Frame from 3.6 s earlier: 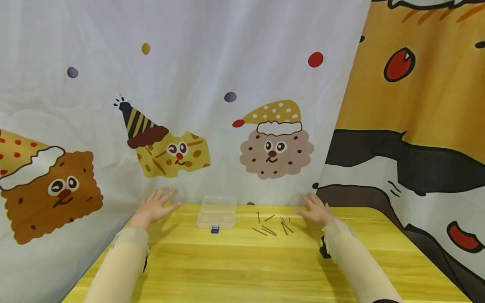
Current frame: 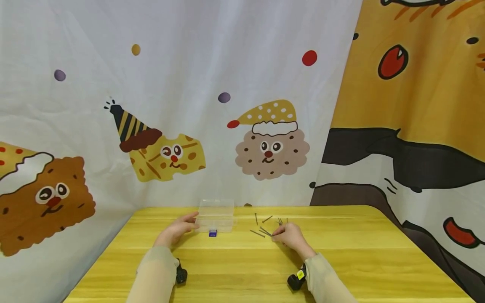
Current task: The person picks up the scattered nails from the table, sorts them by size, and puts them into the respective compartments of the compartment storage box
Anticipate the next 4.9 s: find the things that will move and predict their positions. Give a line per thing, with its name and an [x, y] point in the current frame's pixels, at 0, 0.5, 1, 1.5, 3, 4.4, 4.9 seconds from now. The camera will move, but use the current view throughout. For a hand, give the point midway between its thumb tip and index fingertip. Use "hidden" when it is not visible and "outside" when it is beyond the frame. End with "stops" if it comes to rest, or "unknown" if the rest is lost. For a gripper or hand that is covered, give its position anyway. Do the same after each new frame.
long metal nail: [265, 233] [267, 232] [267, 229] [268, 222] [243, 205] [227, 216] [225, 221]
right hand: [273, 238] [274, 237] [277, 233] [275, 224] [251, 206] [235, 217] [232, 220]

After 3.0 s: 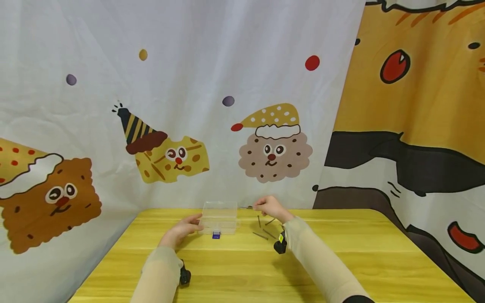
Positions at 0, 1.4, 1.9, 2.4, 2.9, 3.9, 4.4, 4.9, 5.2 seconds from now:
long metal nail: [246, 207] [231, 218] [228, 223] stops
right hand: [254, 208] [238, 218] [235, 221] [237, 219] [253, 215] [286, 226] [295, 230] [295, 236] [295, 237]

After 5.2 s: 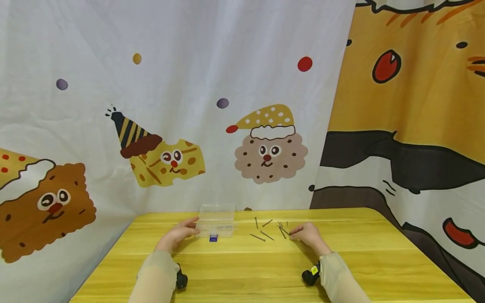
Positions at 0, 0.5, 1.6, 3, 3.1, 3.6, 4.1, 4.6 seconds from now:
long metal nail: [284, 231] [284, 230] [285, 228] [271, 213] [268, 213] [255, 216] [244, 215] [235, 218]
right hand: [292, 238] [291, 236] [295, 231] [279, 214] [277, 214] [263, 216] [252, 215] [241, 217]

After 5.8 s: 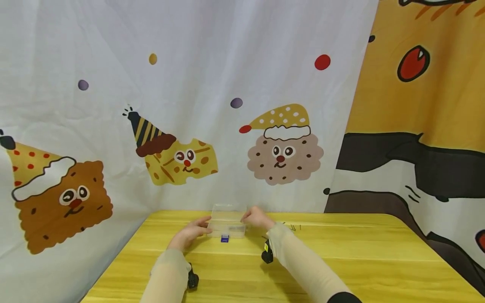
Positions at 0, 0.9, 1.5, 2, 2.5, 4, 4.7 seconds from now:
right hand: [243, 223] [275, 217] [296, 229] [301, 237] [300, 242] [300, 240] [304, 234]

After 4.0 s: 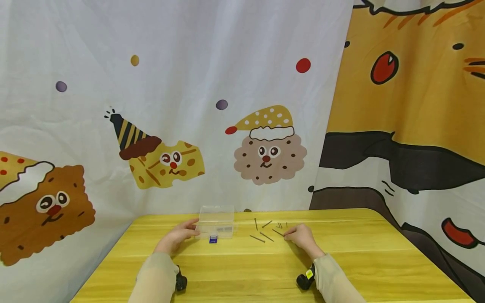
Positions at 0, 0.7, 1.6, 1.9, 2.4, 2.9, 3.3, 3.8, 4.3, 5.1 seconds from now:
long metal nail: [278, 232] [281, 228] [276, 212] [271, 212] [259, 215] [242, 215] [235, 215] [226, 222] stops
right hand: [286, 238] [290, 231] [286, 213] [279, 213] [268, 216] [251, 214] [243, 214] [233, 221] [230, 223] [253, 212]

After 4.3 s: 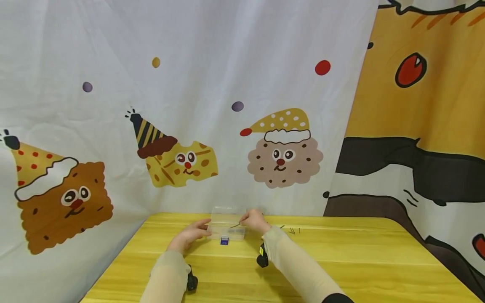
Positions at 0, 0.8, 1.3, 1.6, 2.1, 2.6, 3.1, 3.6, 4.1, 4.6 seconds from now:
long metal nail: [269, 242] [269, 242] [269, 242] [269, 242] [269, 242] [269, 242] [269, 242] [268, 242] [270, 241] [275, 234]
right hand: [241, 225] [265, 215] [280, 223] [282, 231] [278, 243] [276, 248] [276, 249] [277, 248] [279, 243] [284, 234]

